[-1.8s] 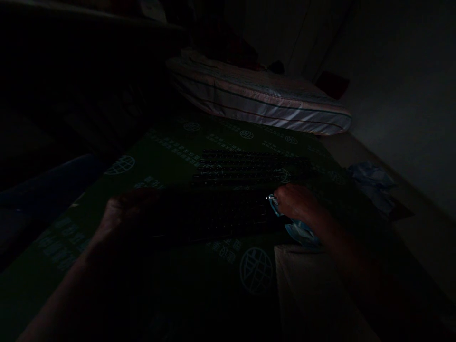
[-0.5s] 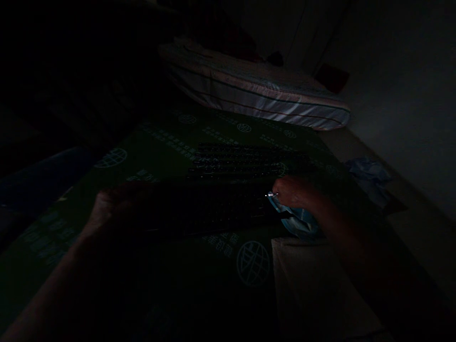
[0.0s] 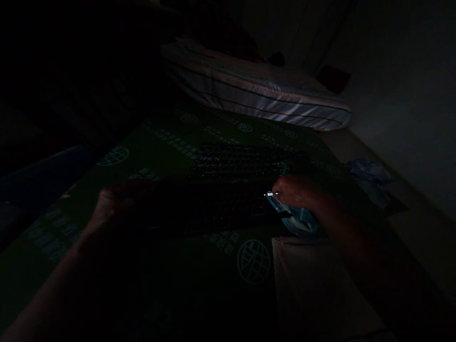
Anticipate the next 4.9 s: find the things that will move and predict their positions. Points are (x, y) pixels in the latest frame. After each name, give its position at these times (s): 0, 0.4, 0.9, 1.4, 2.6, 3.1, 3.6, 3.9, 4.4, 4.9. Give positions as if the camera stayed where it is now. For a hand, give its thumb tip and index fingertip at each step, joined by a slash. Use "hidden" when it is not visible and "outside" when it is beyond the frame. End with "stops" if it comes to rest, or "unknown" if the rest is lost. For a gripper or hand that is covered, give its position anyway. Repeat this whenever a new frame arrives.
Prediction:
blue patterned cloth with a shiny metal tip: (294, 217) (295, 216) (294, 219) (294, 219) (299, 214) (297, 216) (295, 223) (296, 223) (298, 225) (304, 222)
right hand: (282, 197)/(279, 202) (282, 197)/(281, 201) (281, 200)/(278, 204) (282, 200)/(280, 205) (289, 193)/(289, 200) (284, 197)/(284, 202) (286, 204)/(285, 208) (288, 206)/(287, 210) (289, 208)/(289, 214) (295, 203)/(298, 211)

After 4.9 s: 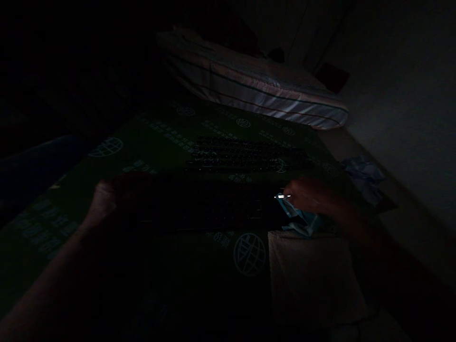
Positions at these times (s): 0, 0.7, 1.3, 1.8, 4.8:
blue patterned cloth with a shiny metal tip: (299, 218) (299, 222) (300, 223) (298, 221) (313, 242)
left hand: (148, 184)/(150, 181) (179, 195)/(177, 179) stops
right hand: (291, 199)/(293, 207) (291, 206)/(291, 211) (291, 207)/(293, 212) (290, 205)/(292, 210) (313, 223)/(305, 228)

